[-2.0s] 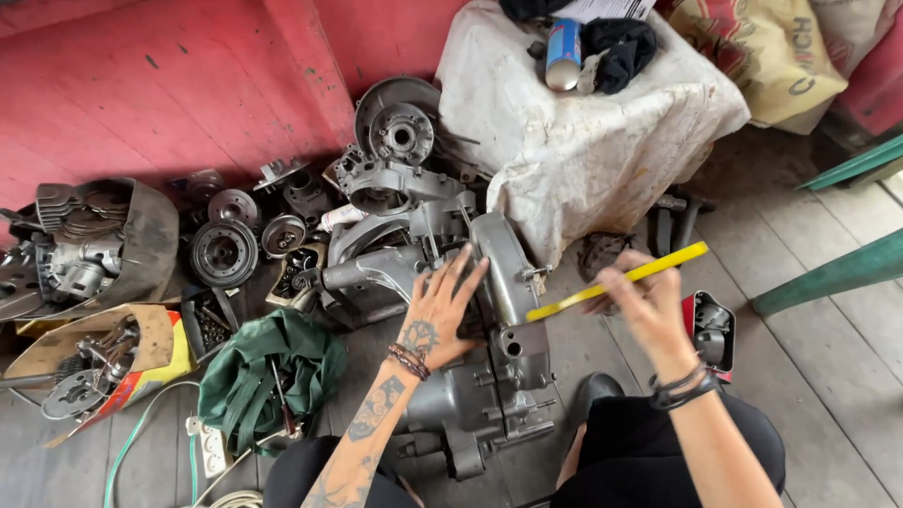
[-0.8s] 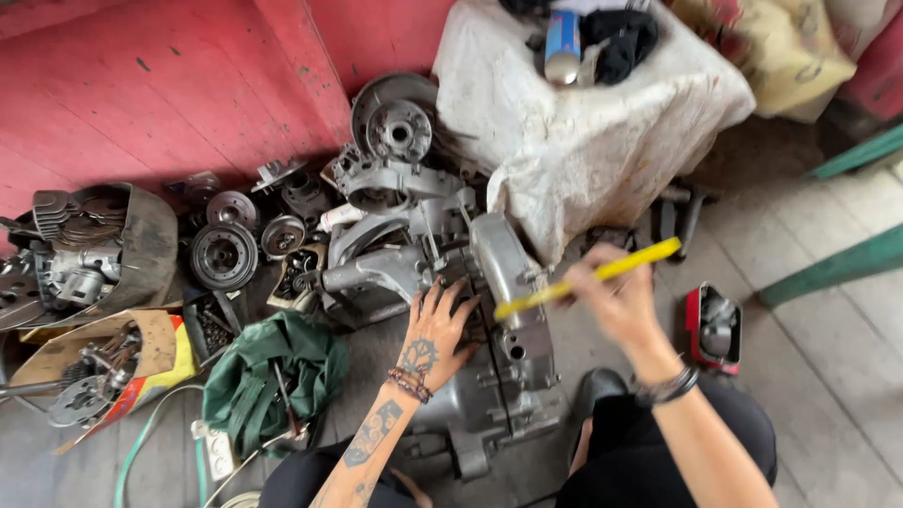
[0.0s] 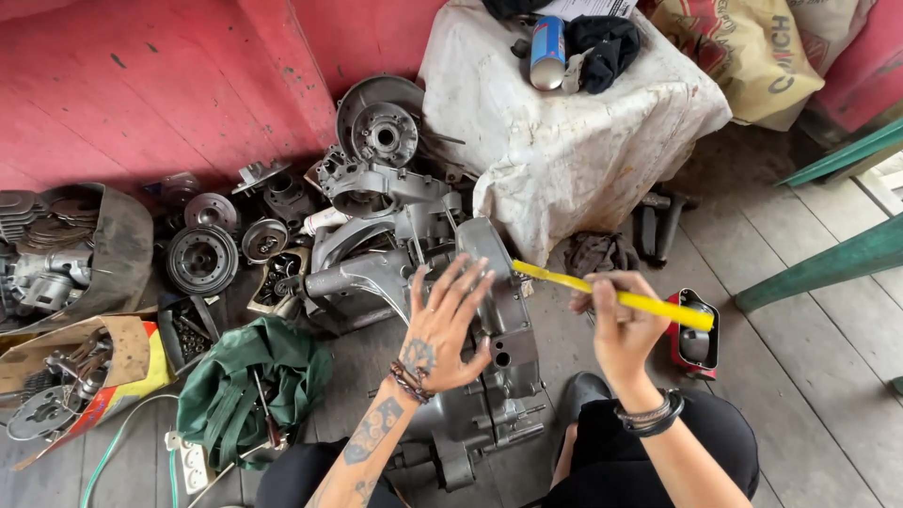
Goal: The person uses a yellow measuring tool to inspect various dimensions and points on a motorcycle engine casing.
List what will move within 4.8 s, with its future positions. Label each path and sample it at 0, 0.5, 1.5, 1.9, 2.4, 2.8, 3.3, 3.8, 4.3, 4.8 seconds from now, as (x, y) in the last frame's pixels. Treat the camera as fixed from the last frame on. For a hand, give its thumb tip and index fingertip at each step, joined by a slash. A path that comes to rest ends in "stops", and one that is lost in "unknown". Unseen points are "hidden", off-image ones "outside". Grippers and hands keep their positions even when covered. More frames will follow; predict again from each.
yellow-handled wire brush: (612, 295) (573, 339) (562, 332) (557, 344) (576, 333) (559, 339) (556, 326) (561, 336) (565, 338) (569, 329)
left hand: (487, 338)/(494, 270) (504, 319)/(508, 277) (503, 321)/(504, 282) (503, 322)/(503, 290) (502, 311)/(504, 284) (507, 319)/(505, 286) (507, 324)/(505, 292) (504, 320)/(506, 291) stops
right hand: (597, 277)/(587, 282) (562, 305)/(567, 324) (551, 301)/(563, 328) (547, 316)/(559, 334) (559, 310)/(568, 314) (545, 311)/(553, 324) (547, 300)/(550, 309) (552, 309)/(556, 318) (552, 313)/(557, 320) (554, 303)/(564, 321)

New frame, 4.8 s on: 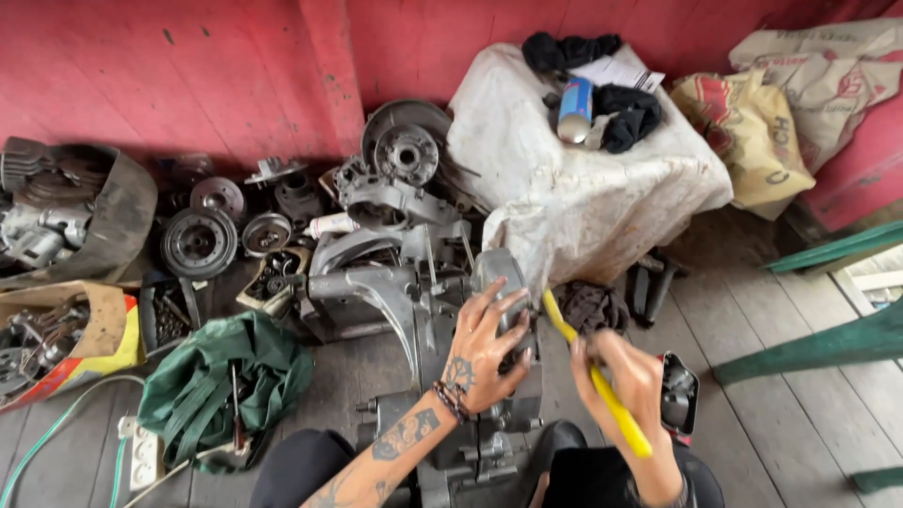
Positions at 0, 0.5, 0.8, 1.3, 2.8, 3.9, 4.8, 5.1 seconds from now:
yellow-handled wire brush: (594, 371) (598, 375) (620, 366) (632, 268) (587, 273) (591, 273) (566, 266) (578, 268)
right hand: (581, 343)/(591, 363) (583, 348)/(592, 364) (590, 350)/(606, 355) (589, 244)/(617, 273) (553, 259)/(577, 266) (576, 245)/(585, 279) (548, 248)/(555, 277) (560, 245)/(568, 265)

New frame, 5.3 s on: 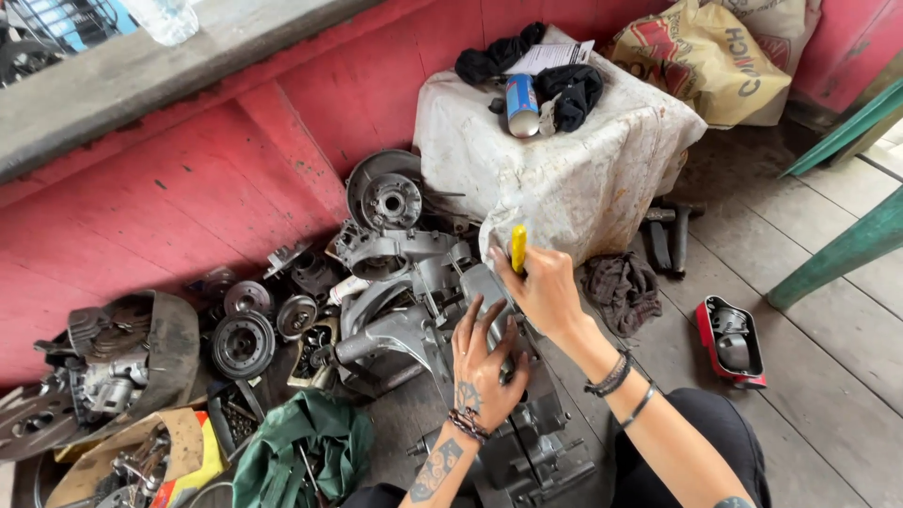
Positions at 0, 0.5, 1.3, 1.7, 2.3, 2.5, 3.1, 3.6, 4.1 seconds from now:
yellow-handled wire brush: (518, 262) (576, 261) (543, 305) (545, 310) (542, 326) (541, 332) (634, 359) (577, 251) (589, 262)
right hand: (496, 254)/(518, 273) (540, 243)/(565, 277) (529, 321)/(538, 327) (546, 333)/(532, 322) (542, 345)/(536, 336) (540, 348)/(532, 339) (618, 380)/(601, 365) (572, 242)/(566, 247) (583, 264)/(576, 260)

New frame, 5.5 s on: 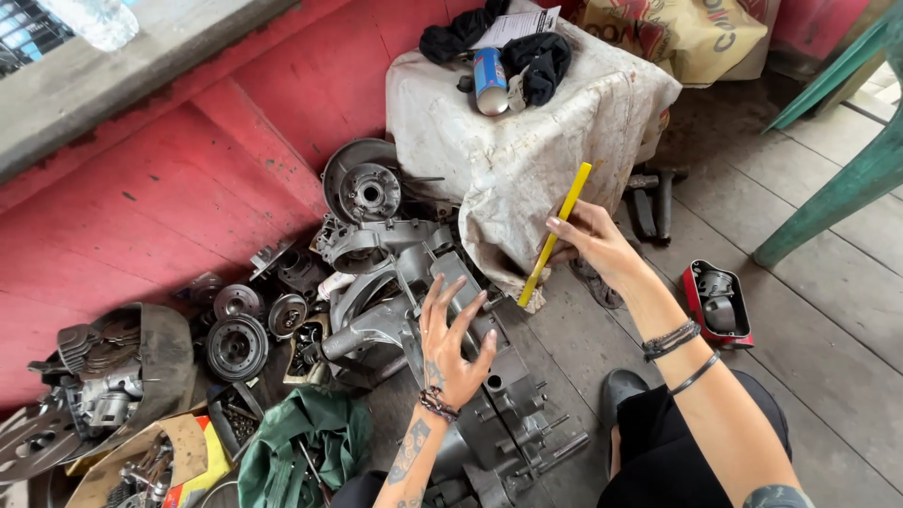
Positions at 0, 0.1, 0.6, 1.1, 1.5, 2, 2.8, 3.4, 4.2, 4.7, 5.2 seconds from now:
yellow-handled wire brush: (555, 234) (558, 225) (561, 226) (558, 230) (565, 228) (566, 227) (552, 240) (524, 267) (536, 259) (549, 263) (534, 281)
left hand: (491, 326)/(488, 292) (490, 321)/(487, 288) (506, 303)/(499, 295) (509, 300)/(503, 293) (505, 301)/(502, 292) (508, 312)/(507, 305) (461, 308)/(468, 297) (457, 325)/(460, 296) stops
right hand: (553, 220)/(548, 222) (564, 209)/(560, 214) (564, 207)/(561, 209) (561, 214)/(559, 218) (569, 209)/(569, 217) (571, 206)/(570, 215) (551, 221)/(549, 222) (513, 264)/(512, 263) (531, 250)/(528, 251) (546, 253)/(544, 256) (528, 268)/(525, 271)

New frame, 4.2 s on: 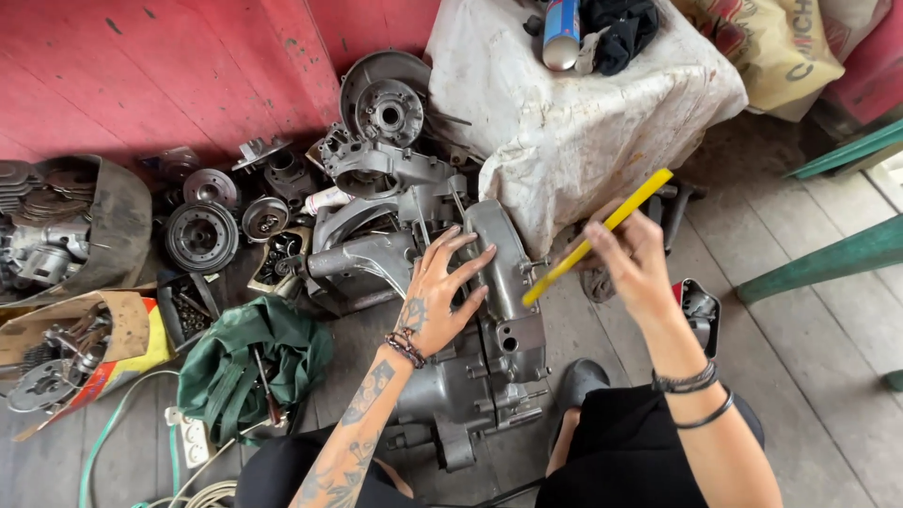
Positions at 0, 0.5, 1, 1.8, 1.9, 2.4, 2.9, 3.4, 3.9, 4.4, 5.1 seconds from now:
yellow-handled wire brush: (595, 237) (598, 245) (578, 258) (544, 298) (575, 272) (582, 266) (566, 283) (555, 305) (581, 275) (602, 259) (539, 307)
left hand: (485, 283)/(499, 246) (479, 284)/(500, 248) (480, 287)/(501, 246) (476, 286)/(497, 243) (478, 285)/(496, 240) (480, 287)/(498, 242) (498, 298)/(497, 243) (500, 302)/(497, 240) (507, 308)/(501, 244) (500, 309)/(498, 243) (493, 310)/(497, 247)
right hand: (594, 226)/(588, 226) (600, 234)/(594, 236) (578, 244)/(570, 246) (530, 293)/(526, 295) (555, 270)/(546, 268) (570, 266)/(563, 264) (557, 279)/(551, 280) (542, 312)/(539, 310) (567, 272)/(563, 270) (593, 251)/(585, 252) (528, 297)/(523, 301)

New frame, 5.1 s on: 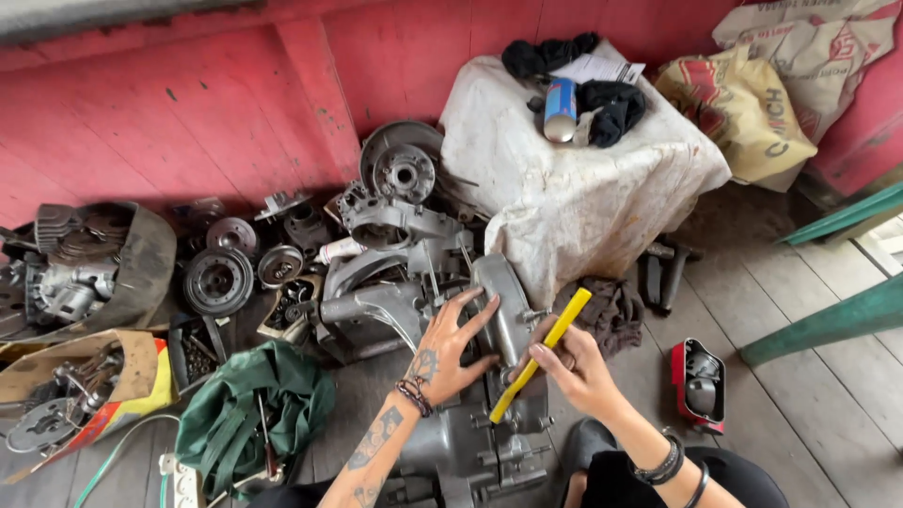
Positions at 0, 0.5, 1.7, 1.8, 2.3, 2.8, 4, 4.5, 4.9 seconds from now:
yellow-handled wire brush: (540, 354) (553, 342) (591, 323) (594, 324) (602, 320) (603, 316) (566, 341) (553, 345) (579, 315)
left hand: (497, 357)/(501, 297) (498, 354)/(500, 292) (498, 354)/(501, 293) (498, 354)/(500, 293) (514, 362)/(492, 356) (515, 368)/(491, 369) (504, 351)/(484, 367) (498, 343)/(476, 368) (498, 340)/(476, 367)
right hand: (530, 345)/(526, 349) (538, 337)/(533, 338) (580, 320)/(572, 326) (583, 319)/(576, 322) (593, 315)/(585, 318) (596, 313)/(590, 318) (555, 335)/(549, 338) (541, 339)/(535, 344) (577, 306)/(566, 311)

